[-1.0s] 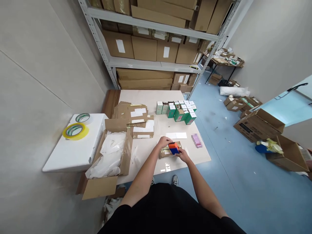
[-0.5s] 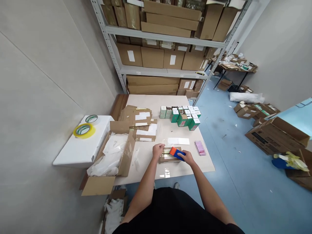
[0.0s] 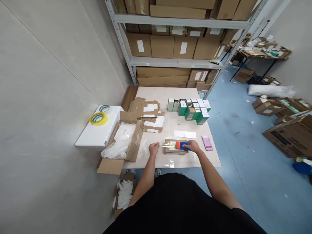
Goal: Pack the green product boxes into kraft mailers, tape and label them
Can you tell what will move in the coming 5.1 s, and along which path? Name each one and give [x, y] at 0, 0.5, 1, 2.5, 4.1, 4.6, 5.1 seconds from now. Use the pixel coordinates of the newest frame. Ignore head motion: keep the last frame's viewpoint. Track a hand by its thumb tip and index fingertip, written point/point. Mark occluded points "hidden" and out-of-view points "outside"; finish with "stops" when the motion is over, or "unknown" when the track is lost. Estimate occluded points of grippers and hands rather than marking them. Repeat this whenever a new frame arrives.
blue and orange tape dispenser: [183, 146] [182, 146] [181, 145] [194, 146] [197, 147] [174, 143] [171, 144]
small kraft mailer box: [174, 147] [174, 147] [175, 148] [174, 146] [176, 145] [165, 144] [170, 148]
left hand: [159, 143]/[160, 145] [163, 144]/[164, 146] [169, 148]/[167, 138] [166, 153]/[167, 139] [171, 138]/[171, 137] [158, 134]/[157, 134] [163, 141]/[163, 139]
right hand: [182, 145]/[186, 147] [182, 145]/[185, 147] [181, 144]/[185, 145] [192, 145]/[198, 146] [197, 145]/[202, 148] [174, 141]/[179, 144] [170, 142]/[176, 142]

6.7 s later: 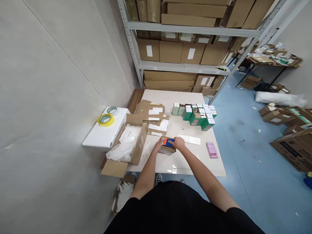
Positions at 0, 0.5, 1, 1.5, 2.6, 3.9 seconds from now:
blue and orange tape dispenser: [169, 142] [182, 146] [200, 149] [196, 150] [204, 154] [204, 154]
small kraft mailer box: [167, 147] [179, 151] [181, 148] [180, 148] [180, 147] [169, 140]
left hand: [163, 138]/[163, 137] [174, 142]/[174, 141] [176, 142]/[175, 142] [176, 142]/[175, 143] [177, 142]/[175, 142] [181, 138]/[181, 133]
right hand: [168, 141]/[174, 142] [180, 144]/[186, 144] [198, 147]/[204, 149] [196, 149]/[200, 149] [187, 149]/[186, 148] [193, 135]/[193, 132]

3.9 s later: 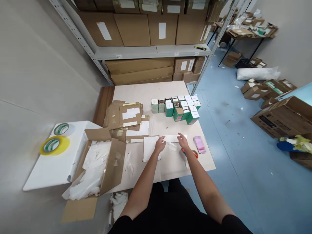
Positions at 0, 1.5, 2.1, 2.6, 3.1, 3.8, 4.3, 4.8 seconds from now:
white shipping label: hidden hidden [197, 132] [215, 127] [194, 128] [174, 128] [177, 128] [183, 141]
strip of white labels: [172, 138] [178, 137] [181, 136] [180, 135] [176, 142] stops
left hand: [165, 142]/[165, 136] [177, 134]/[175, 135] [189, 134]/[185, 133] [184, 128]/[180, 129] [187, 125]/[184, 120] [177, 137]/[173, 135] [181, 136]/[176, 135] [182, 138]/[178, 133]

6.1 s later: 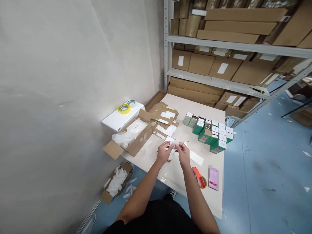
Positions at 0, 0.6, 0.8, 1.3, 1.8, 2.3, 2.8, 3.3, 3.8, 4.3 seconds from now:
white shipping label: [174, 144] [83, 156] [57, 172] [21, 211] [49, 183] [123, 146] [183, 143] [192, 150] [177, 145] [167, 146]
label backing paper: hidden [111, 156] [89, 165] [77, 181] hidden hidden hidden hidden hidden hidden
left hand: [175, 145]/[174, 148] [73, 161]/[82, 158] [46, 179]/[56, 176] [12, 215]/[27, 210] [46, 184]/[55, 187] [124, 155]/[120, 148] [172, 158]/[168, 145] [171, 158]/[167, 147] [162, 155]/[162, 150] [161, 147]/[164, 141]
right hand: [176, 144]/[175, 145] [111, 154]/[117, 155] [89, 165]/[97, 164] [72, 181]/[80, 180] [66, 178]/[74, 180] [122, 153]/[123, 157] [182, 151]/[182, 154] [191, 157]/[193, 161] [175, 151]/[176, 153] [168, 149]/[170, 153]

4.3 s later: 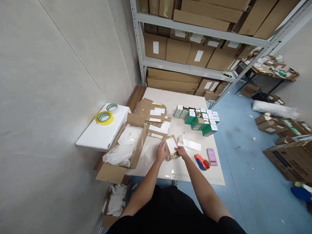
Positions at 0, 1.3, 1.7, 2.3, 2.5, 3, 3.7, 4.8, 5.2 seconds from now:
small kraft mailer box: [171, 148] [163, 150] [163, 147] [155, 155] [133, 195] outside hidden hidden hidden
white shipping label: [172, 145] [165, 148] [166, 147] [161, 156] [140, 199] outside hidden hidden hidden
left hand: [166, 148]/[166, 141] [162, 156]/[157, 151] [165, 157]/[160, 150] [162, 174]/[148, 168] [150, 225]/[128, 225] outside unknown
right hand: [173, 148]/[176, 151] [170, 154]/[172, 152] [172, 151]/[172, 148] [173, 162]/[169, 152] [158, 197]/[153, 184] outside outside [172, 160]/[168, 151] [180, 145]/[179, 138]

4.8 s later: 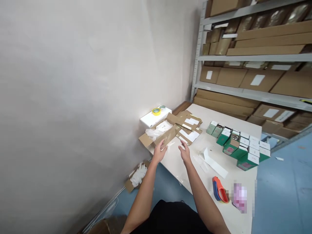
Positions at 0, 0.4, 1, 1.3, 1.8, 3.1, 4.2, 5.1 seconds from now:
blue and orange tape dispenser: [220, 190] [220, 190] [217, 182] [216, 186] [230, 175] [205, 132] [148, 115] [152, 111]
left hand: [168, 147]/[166, 139] [181, 137]/[181, 134] [194, 150]/[196, 149] [195, 157]/[196, 157] [219, 159]/[220, 157] [193, 124]/[190, 110] [136, 114]/[133, 111] unknown
right hand: [179, 146]/[180, 141] [192, 142]/[194, 138] [214, 178]/[220, 179] [212, 189]/[215, 187] [228, 180]/[229, 181] [204, 137]/[205, 138] [151, 120]/[151, 119] [195, 133]/[197, 131]

